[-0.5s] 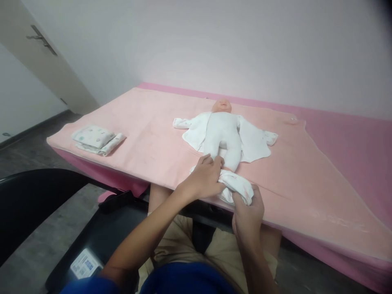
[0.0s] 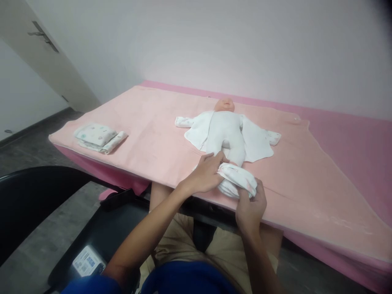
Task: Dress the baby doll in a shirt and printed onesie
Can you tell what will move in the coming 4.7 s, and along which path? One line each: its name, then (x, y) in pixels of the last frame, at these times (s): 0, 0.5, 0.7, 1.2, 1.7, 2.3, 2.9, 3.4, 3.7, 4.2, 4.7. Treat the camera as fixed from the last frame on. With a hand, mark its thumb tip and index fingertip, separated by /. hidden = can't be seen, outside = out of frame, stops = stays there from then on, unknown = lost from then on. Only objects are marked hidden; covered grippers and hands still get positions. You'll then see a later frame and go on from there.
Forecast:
white printed baby pants: (236, 180) (234, 173) (234, 172) (232, 171) (231, 169) (236, 168) (233, 169) (227, 169) (227, 168) (226, 163) (226, 157)
left hand: (225, 174)/(229, 168) (231, 173)/(232, 166) (232, 174)/(229, 170) (225, 172)/(228, 157) (225, 166)/(221, 165) (231, 167)/(228, 167) (231, 175)/(232, 158) (222, 148)/(212, 151) (217, 150)/(208, 151) (219, 142)/(211, 148) (216, 128)/(211, 137)
right hand: (240, 188)/(241, 181) (240, 176)/(238, 164) (239, 171)/(237, 163) (236, 172)/(238, 164) (231, 176)/(237, 165) (240, 178)/(238, 165) (242, 155)/(238, 160) (236, 155)/(240, 159) (239, 154)/(240, 155) (237, 148)/(241, 155) (238, 134)/(241, 144)

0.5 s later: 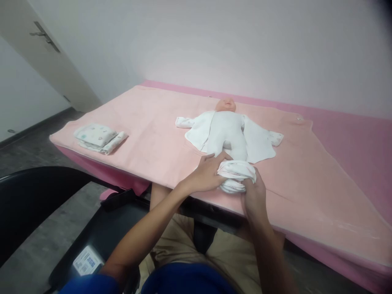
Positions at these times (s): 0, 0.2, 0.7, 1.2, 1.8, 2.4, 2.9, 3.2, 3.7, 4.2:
white printed baby pants: (235, 175) (235, 173) (234, 172) (233, 171) (237, 169) (234, 170) (228, 170) (228, 169) (227, 164) (228, 158)
left hand: (232, 175)/(234, 168) (234, 176)/(230, 172) (227, 174)/(230, 158) (226, 168)/(222, 167) (233, 169)/(229, 168) (233, 177)/(233, 159) (224, 149)/(213, 152) (218, 151)/(209, 152) (221, 143)/(212, 149) (217, 129)/(212, 138)
right hand: (242, 178)/(240, 165) (241, 173)/(238, 164) (238, 174)/(240, 166) (233, 178)/(238, 167) (242, 180)/(240, 166) (244, 156)/(240, 161) (238, 156)/(242, 160) (241, 155)/(242, 156) (239, 149)/(243, 156) (240, 135)/(242, 145)

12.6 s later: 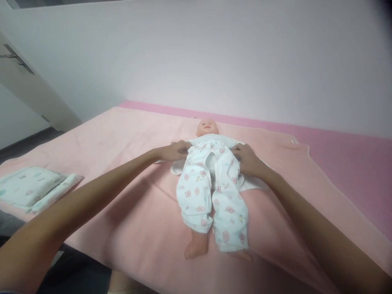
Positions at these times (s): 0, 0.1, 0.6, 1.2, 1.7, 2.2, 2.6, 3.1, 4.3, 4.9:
white printed baby pants: (213, 189) (214, 189) (216, 183) (213, 184) (211, 181) (211, 184) (210, 187) (210, 192) (213, 186) (215, 196)
left hand: (192, 158)/(195, 158) (192, 152)/(196, 155) (197, 142)/(195, 146) (196, 141)/(194, 145) (180, 207)/(182, 198) (188, 235)/(184, 231) (187, 237)/(184, 218) (182, 249)/(177, 253) (217, 249)/(220, 250) (221, 278)/(226, 270)
right hand: (232, 164)/(226, 160) (232, 163)/(227, 160) (228, 145)/(228, 149) (228, 143)/(227, 145) (224, 240)/(216, 232) (207, 233)/(206, 230) (205, 241)/(208, 241) (206, 257)/(211, 254) (245, 265)/(252, 257) (266, 278)/(272, 263)

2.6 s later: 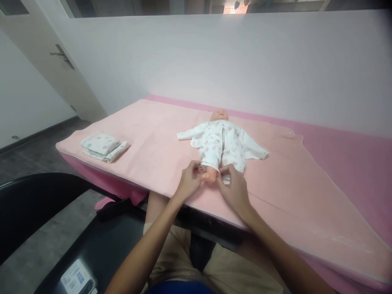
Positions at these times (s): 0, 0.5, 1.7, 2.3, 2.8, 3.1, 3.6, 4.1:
white printed baby pants: (222, 147) (222, 148) (223, 150) (224, 156) (222, 155) stops
left hand: (206, 174)/(204, 165) (204, 176)/(200, 180) (224, 182)/(226, 183) (227, 190)/(230, 186) (227, 195)/(227, 193) (225, 191)/(229, 186) (225, 190)/(230, 189) (215, 123)/(213, 122)
right hand: (218, 174)/(219, 175) (218, 181)/(221, 180) (241, 191)/(246, 190) (253, 194)/(258, 189) (252, 200)/(256, 200) (245, 196)/(249, 192) (253, 198)/(255, 201) (240, 140)/(241, 137)

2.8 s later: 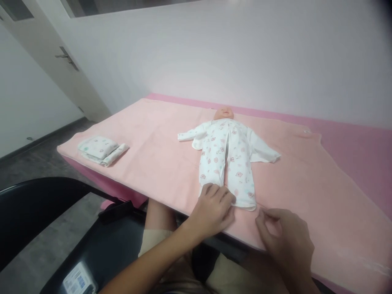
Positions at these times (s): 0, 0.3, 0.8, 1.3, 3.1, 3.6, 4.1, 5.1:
left hand: (231, 207)/(232, 204) (230, 201)/(234, 196) (229, 200)/(235, 200) (218, 123)/(216, 122) (215, 118)/(212, 132) (218, 124)/(209, 137) (216, 126)/(205, 133) (215, 137)/(215, 135)
right hand: (261, 213)/(266, 213) (253, 207)/(258, 202) (262, 211)/(265, 216) (247, 143)/(248, 139) (242, 126)/(243, 137) (238, 128)/(235, 137) (240, 133)/(236, 139) unknown

